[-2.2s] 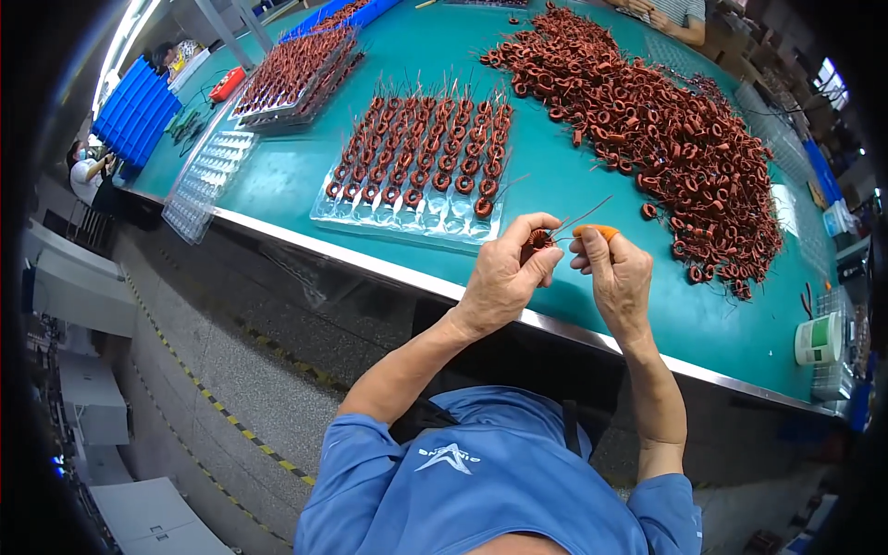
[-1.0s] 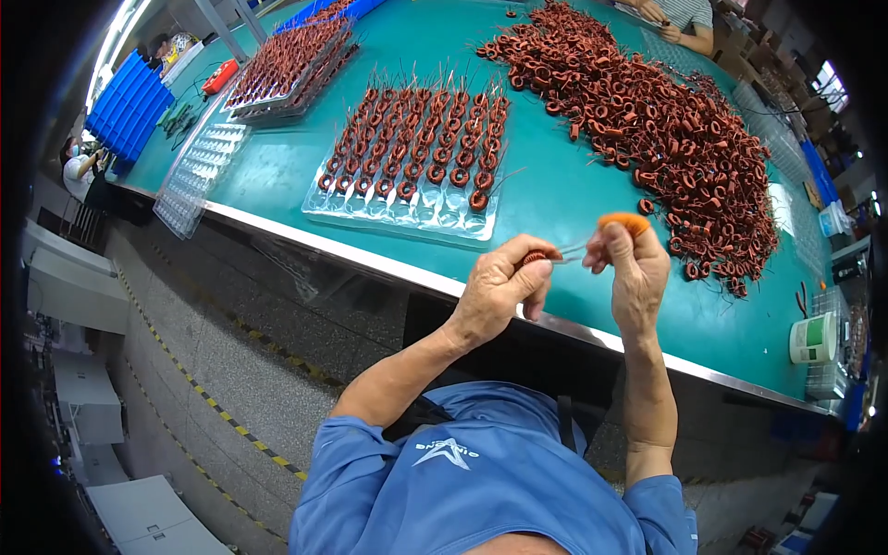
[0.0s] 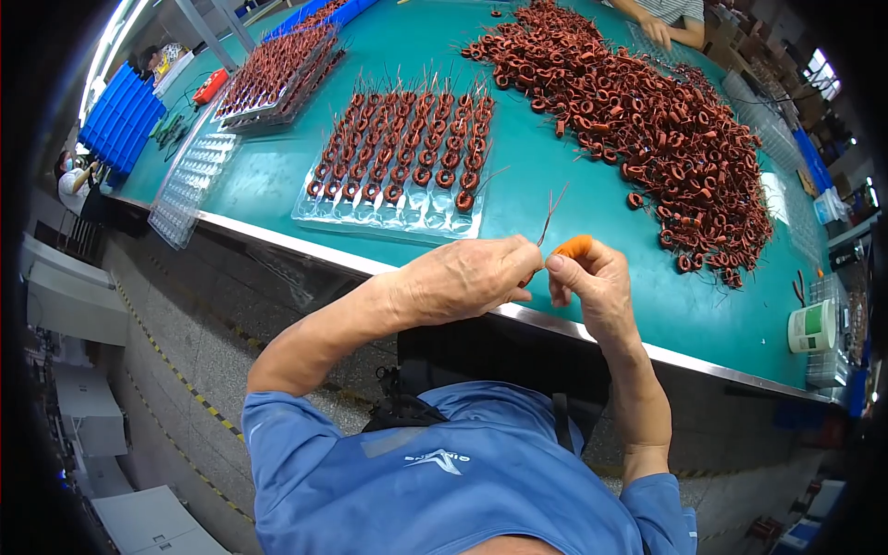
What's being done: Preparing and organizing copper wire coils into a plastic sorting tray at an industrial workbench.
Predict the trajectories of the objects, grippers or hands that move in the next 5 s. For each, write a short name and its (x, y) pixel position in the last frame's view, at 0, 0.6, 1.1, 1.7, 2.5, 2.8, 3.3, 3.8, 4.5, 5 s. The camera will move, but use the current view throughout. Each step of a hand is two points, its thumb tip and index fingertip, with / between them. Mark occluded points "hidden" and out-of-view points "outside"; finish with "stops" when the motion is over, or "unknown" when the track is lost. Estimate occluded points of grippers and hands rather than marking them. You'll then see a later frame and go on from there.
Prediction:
copper wire coil: (526, 276) (524, 257) (551, 265) (537, 257) (522, 267) (523, 271) (392, 199) (412, 197) stops
left hand: (517, 298)/(528, 269) (535, 265)/(544, 232) (549, 277)/(559, 243) (552, 264)/(557, 238) (534, 268)/(535, 269) (537, 272)/(535, 279) (390, 193)/(387, 187) (395, 189)/(396, 176) (377, 209)/(378, 197) (600, 245)/(597, 195)
right hand: (553, 257)/(551, 266) (595, 235)/(586, 243) (574, 262)/(579, 258) (574, 239)/(571, 245) (604, 227)/(567, 231) (586, 226)/(563, 243) (601, 264)/(587, 263) (665, 240)/(664, 233) (737, 157)/(739, 159) (637, 209)/(639, 207)

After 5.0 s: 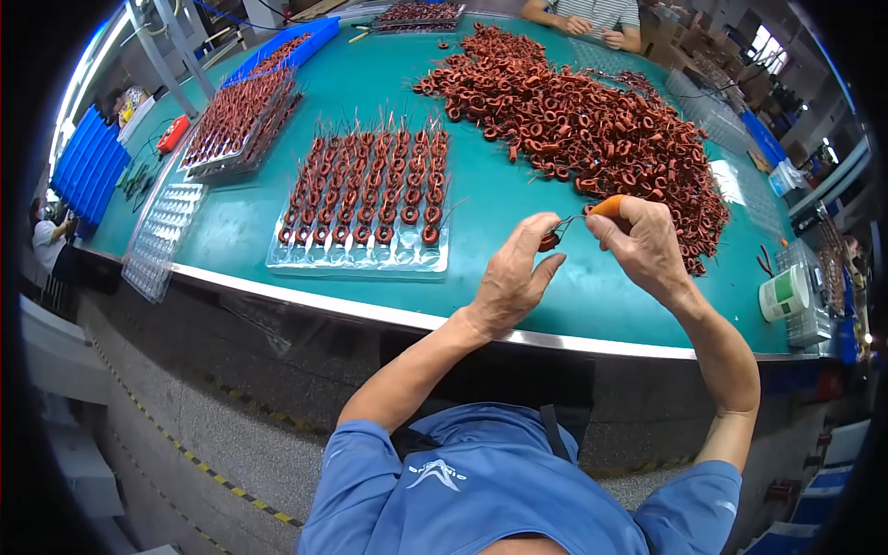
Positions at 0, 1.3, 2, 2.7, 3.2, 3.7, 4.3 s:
copper wire coil: (548, 240) hidden (501, 279) (498, 288) (502, 299) (506, 309) (497, 291)
left hand: (561, 259)/(553, 213) (509, 263)/(513, 269) (515, 286)/(519, 267) (506, 276)/(522, 285) (519, 305)/(528, 291) (519, 307)/(530, 299) (514, 293)/(518, 285)
right hand: (592, 220)/(594, 218) (529, 252)/(519, 257) (543, 260)/(524, 268) (547, 292)/(556, 252) (549, 276)/(537, 273) (537, 297)/(542, 289) (549, 287)/(541, 293)

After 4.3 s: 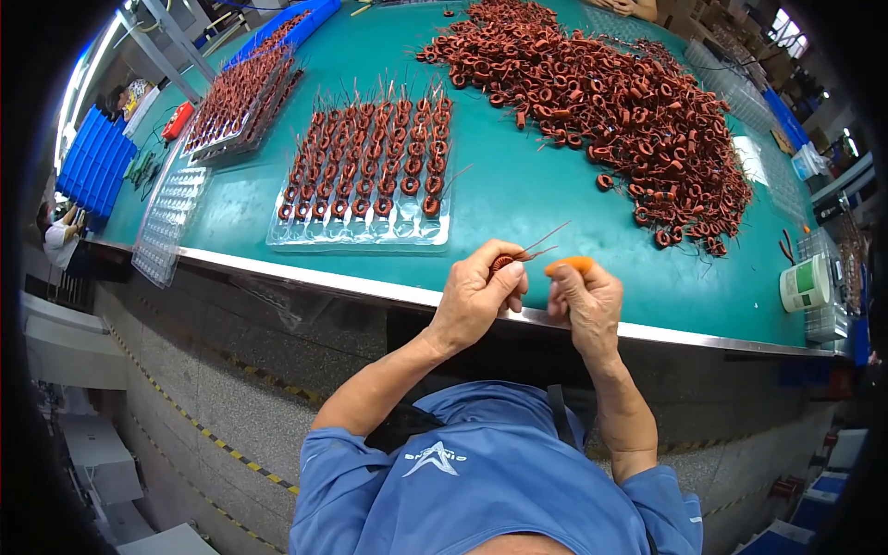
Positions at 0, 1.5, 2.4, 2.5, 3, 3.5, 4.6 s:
copper wire coil: (504, 265) (484, 272) (383, 209) (392, 206) (403, 209) stops
left hand: (521, 267)/(526, 258) (492, 273)/(505, 250) (380, 210)/(374, 208) (391, 204)/(386, 199) (397, 204)/(394, 200) (393, 220)/(392, 213) (544, 198)/(557, 222)
right hand: (559, 261)/(551, 268) (515, 260)/(517, 255) (584, 261)/(574, 263) (579, 263)/(570, 266) (600, 256)/(599, 252) (676, 183)/(682, 173) (563, 267)/(573, 224)

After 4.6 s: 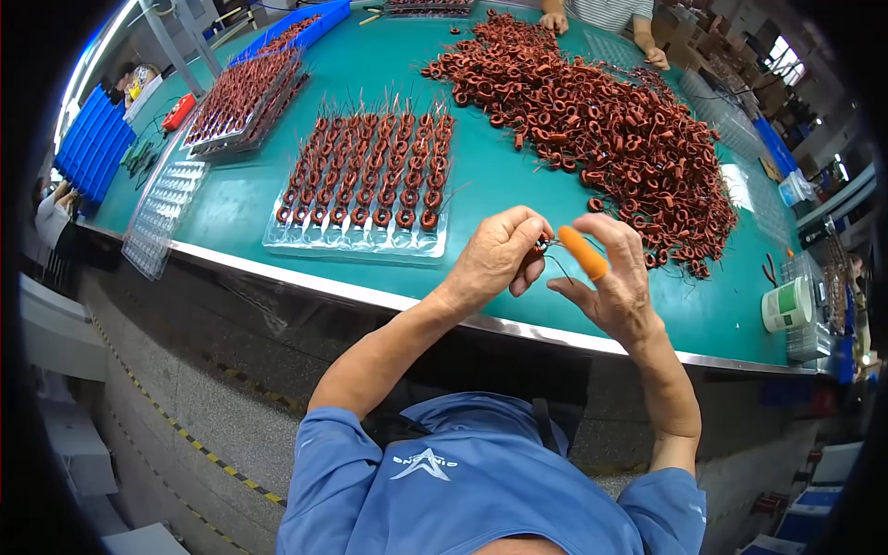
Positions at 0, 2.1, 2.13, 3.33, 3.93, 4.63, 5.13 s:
copper wire coil: (537, 246) (506, 251) (506, 251) hidden (529, 269) (503, 270) (444, 256)
left hand: (539, 217)/(550, 241) (519, 249)/(527, 243) (522, 253)/(529, 243) (529, 262)/(530, 240) (535, 279)/(536, 260) (512, 273)/(519, 268) (452, 251)/(457, 249)
right hand: (553, 284)/(566, 243) (570, 232)/(551, 243) (569, 231)/(550, 242) (554, 244)/(535, 265) (560, 263)/(554, 279) (572, 255)/(549, 256) (561, 281)/(573, 257)

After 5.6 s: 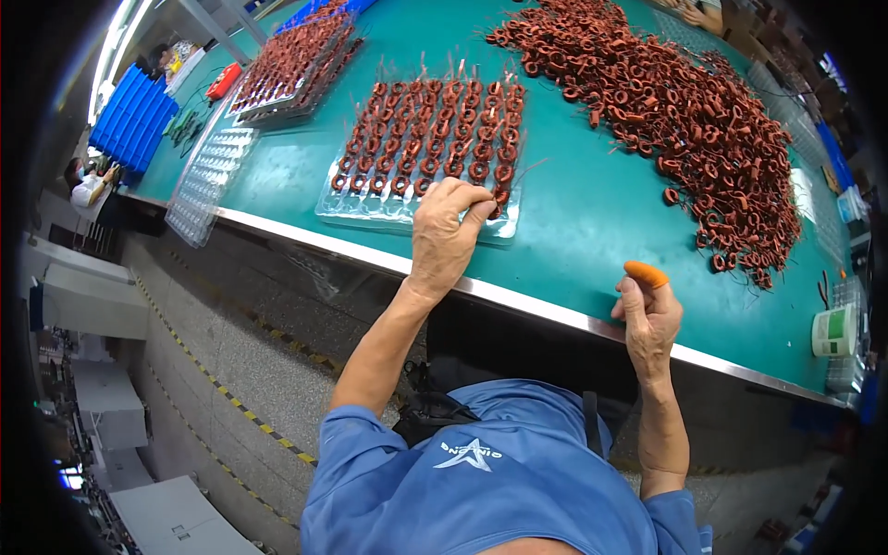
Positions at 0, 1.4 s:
left hand: (490, 205)/(486, 198) (530, 254)/(535, 243)
right hand: (626, 280)/(626, 269) (703, 224)/(705, 213)

